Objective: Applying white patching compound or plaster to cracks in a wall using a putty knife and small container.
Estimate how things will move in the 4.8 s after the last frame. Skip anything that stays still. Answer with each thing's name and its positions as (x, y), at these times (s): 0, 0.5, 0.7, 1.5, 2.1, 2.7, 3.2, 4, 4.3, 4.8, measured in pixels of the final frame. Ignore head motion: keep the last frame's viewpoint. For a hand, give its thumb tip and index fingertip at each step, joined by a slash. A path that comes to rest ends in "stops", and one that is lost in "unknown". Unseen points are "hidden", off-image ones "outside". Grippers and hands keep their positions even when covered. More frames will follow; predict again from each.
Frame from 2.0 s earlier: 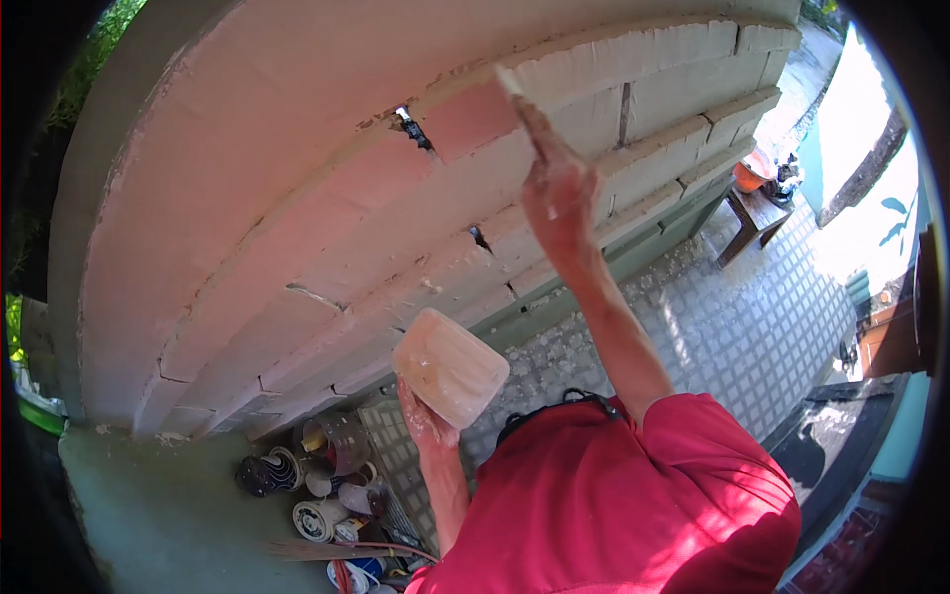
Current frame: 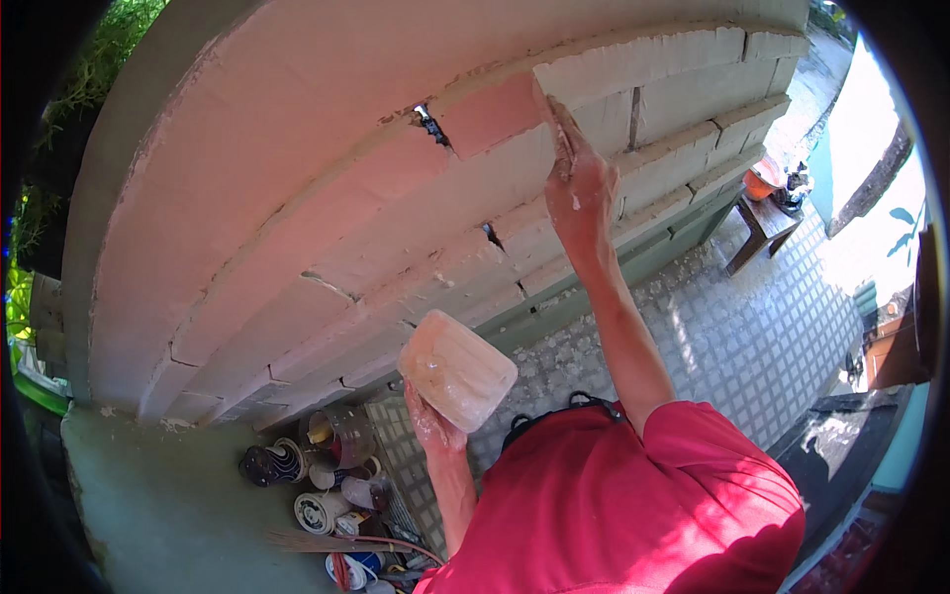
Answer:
small translucent plastic container: (457, 370) (439, 378) (443, 374) (455, 360) (481, 354) (486, 351) (493, 345) (501, 342) stops
red plaster-coated putty knife: (548, 113) (585, 101) (504, 119) (608, 90) (622, 110) (674, 70) (654, 76) (648, 70) (655, 68) (594, 93)
left hand: (405, 377)/(420, 349) (388, 385)/(405, 359) unknown
right hand: (551, 162)/(539, 111) (576, 129)/(566, 95) (536, 161)/(514, 118) (621, 119)/(606, 74) (622, 153)/(629, 100) (667, 113)/(661, 70) (663, 124)/(658, 76) (655, 114)/(648, 74) (658, 114)/(653, 70) (612, 144)/(603, 88)

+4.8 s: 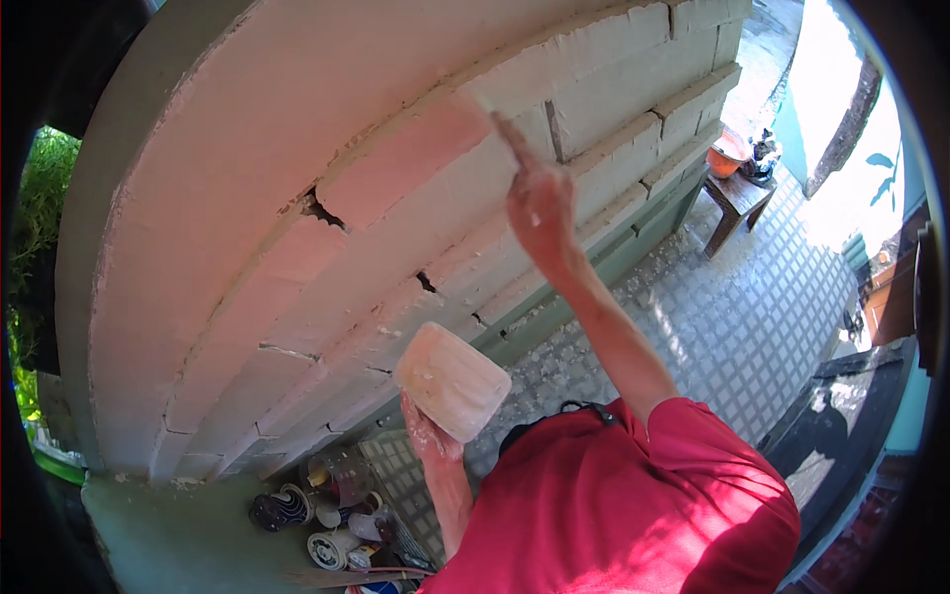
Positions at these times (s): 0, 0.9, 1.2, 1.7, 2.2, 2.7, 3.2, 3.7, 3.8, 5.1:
small translucent plastic container: (453, 380) (440, 408) (426, 414) (434, 415) (442, 417) (450, 418) (466, 400) (534, 372) (562, 337) (679, 243)
red plaster-coated putty knife: (496, 122) (505, 150) (514, 156) (555, 114) (528, 125) (472, 146) (485, 254) (604, 311) (634, 278) (698, 224)
left hand: (403, 389)/(418, 363) (391, 421)/(406, 392) (381, 426)/(395, 398) unknown
right hand: (527, 172)/(503, 114) (509, 171)/(487, 147) (514, 177)/(499, 150) (554, 156)/(553, 111) (526, 165)/(514, 118) (493, 196)/(469, 139) (493, 279)/(478, 249) (614, 312)/(607, 303) (647, 273)/(636, 262) (708, 220)/(692, 207)

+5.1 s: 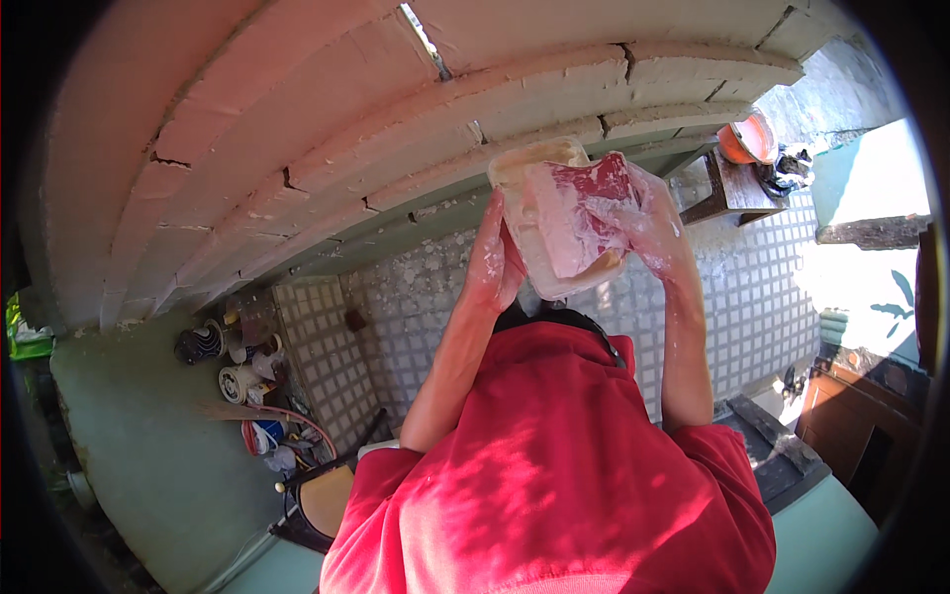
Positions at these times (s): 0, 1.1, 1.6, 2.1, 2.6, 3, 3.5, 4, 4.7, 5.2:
small translucent plastic container: (549, 217) (479, 117) (431, 193) (417, 212) (417, 217) (414, 220) (414, 219) (413, 218) (414, 224) (404, 230)
red plaster-coated putty knife: (580, 208) outside outside outside outside outside outside outside outside (375, 6)
left hand: (494, 190)/(528, 181) (404, 106)/(441, 86) (370, 190)/(398, 169) (359, 208)/(386, 185) (358, 215)/(386, 191) (356, 217)/(385, 192) (359, 214)/(386, 192) (357, 213)/(385, 191) (360, 218)/(389, 197) (350, 226)/(379, 204)
right hand: (595, 211)/(587, 183) (551, 10)/outside (569, 27)/(554, 2) (622, 22)/outside (633, 22)/outside outside outside (511, 4)/outside (469, 11)/outside (395, 63)/(378, 7)

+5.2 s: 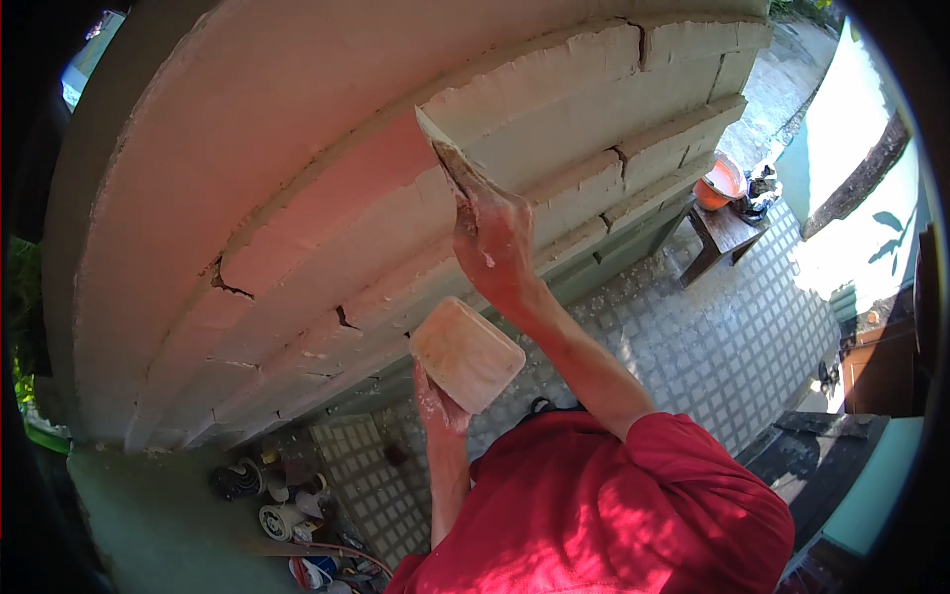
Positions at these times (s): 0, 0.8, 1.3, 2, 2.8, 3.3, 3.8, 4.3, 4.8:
small translucent plastic container: (466, 355) (485, 350) (506, 350) (515, 348) (505, 341) (493, 343) (481, 350) (476, 348) (488, 339)
red plaster-coated putty knife: (445, 151) (441, 163) (621, 62) (606, 99) (633, 67) (536, 98) (476, 144) (625, 68) (648, 63)
left hand: (416, 357)/(436, 334) (438, 341)/(459, 321) (459, 355)/(474, 331) (467, 357)/(477, 333) (458, 350)/(471, 326) (445, 351)/(459, 327) (431, 358)/(446, 333) (429, 351)/(446, 328) (437, 342)/(454, 318)
right hand: (468, 203)/(450, 152) (466, 213)/(446, 161) (629, 103)/(620, 72) (623, 130)/(612, 105) (632, 89)/(624, 61) (573, 134)/(560, 93) (508, 189)/(486, 137) (636, 89)/(628, 61) (658, 76)/(650, 49)

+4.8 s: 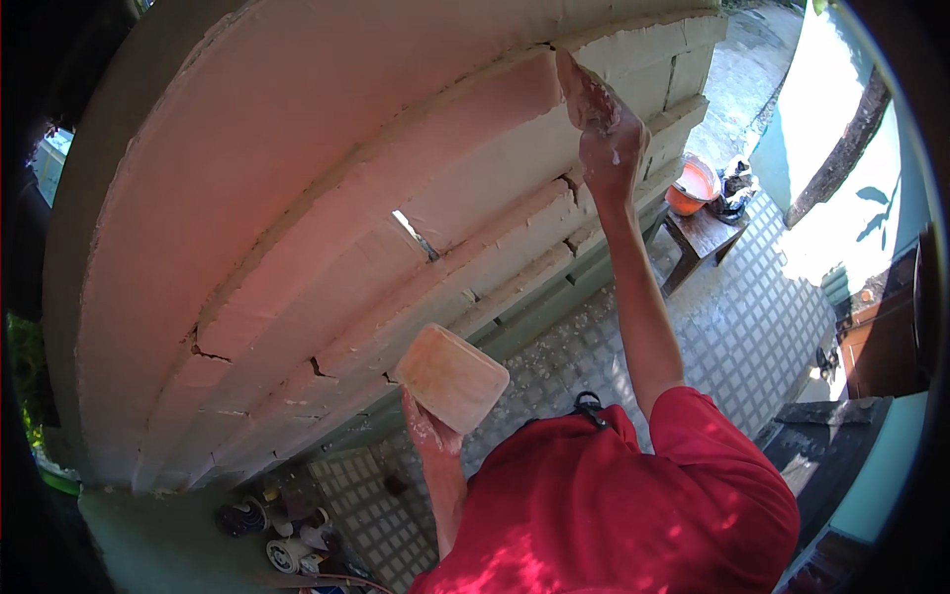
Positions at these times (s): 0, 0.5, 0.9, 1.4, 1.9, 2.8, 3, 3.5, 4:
small translucent plastic container: (453, 379) (476, 366) (521, 354) (517, 349) (500, 359) (559, 334) (555, 336) (550, 327) (553, 321)
red plaster-coated putty knife: (574, 88) (464, 151) (592, 206) (574, 99) (413, 173) (594, 74) (596, 107) (600, 104) (588, 91)
left hand: (403, 386)/(420, 361) (427, 375)/(441, 351) (469, 365)/(484, 343) (463, 358)/(481, 336) (451, 361)/(466, 340) (517, 345)/(523, 326) (513, 349)/(518, 329) (507, 340)/(511, 323) (507, 334)/(513, 315)
right hand: (587, 100)/(576, 71) (511, 189)/(487, 150) (608, 210)/(601, 195) (589, 114)/(584, 102) (440, 219)/(411, 175) (592, 111)/(584, 85) (597, 141)/(589, 117) (603, 135)/(594, 114) (592, 126)/(581, 105)

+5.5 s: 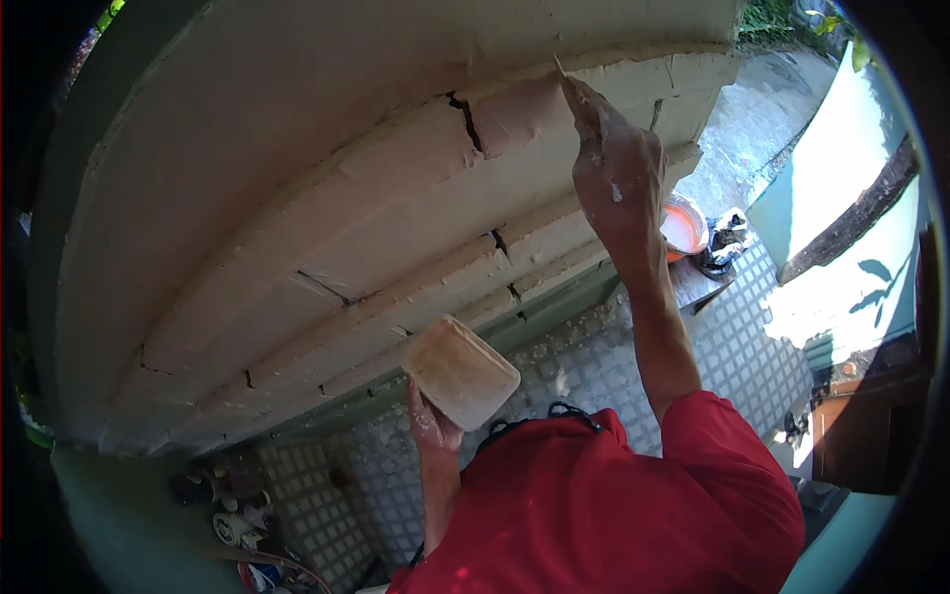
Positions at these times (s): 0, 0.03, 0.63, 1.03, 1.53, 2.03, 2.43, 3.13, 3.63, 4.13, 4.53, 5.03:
small translucent plastic container: (460, 373) (461, 373) (443, 383) (443, 383) (449, 381) (454, 380) (454, 387) (459, 386) (465, 401) (465, 394) (474, 385) (479, 386)
red plaster-coated putty knife: (568, 92) (562, 84) (556, 123) (598, 111) (563, 116) (540, 127) (467, 155) (600, 119) (603, 126) (612, 146) (605, 134) (611, 102)
left hand: (408, 375)/(427, 354) (409, 375)/(428, 354) (392, 388)/(409, 368) (393, 388)/(409, 366) (400, 385)/(416, 363) (405, 386)/(420, 364) (408, 393)/(423, 370) (410, 393)/(424, 370) (418, 408)/(429, 386) (421, 403)/(432, 381) (428, 392)/(439, 369) (433, 394)/(443, 370)
right hand: (584, 146)/(577, 92) (574, 147)/(567, 95) (551, 166)/(550, 127) (597, 139)/(595, 110) (564, 156)/(562, 124) (546, 179)/(545, 135) (510, 212)/(490, 159) (602, 161)/(591, 125) (598, 156)/(593, 136) (609, 174)/(602, 151) (607, 164)/(597, 138) (617, 146)/(614, 105)

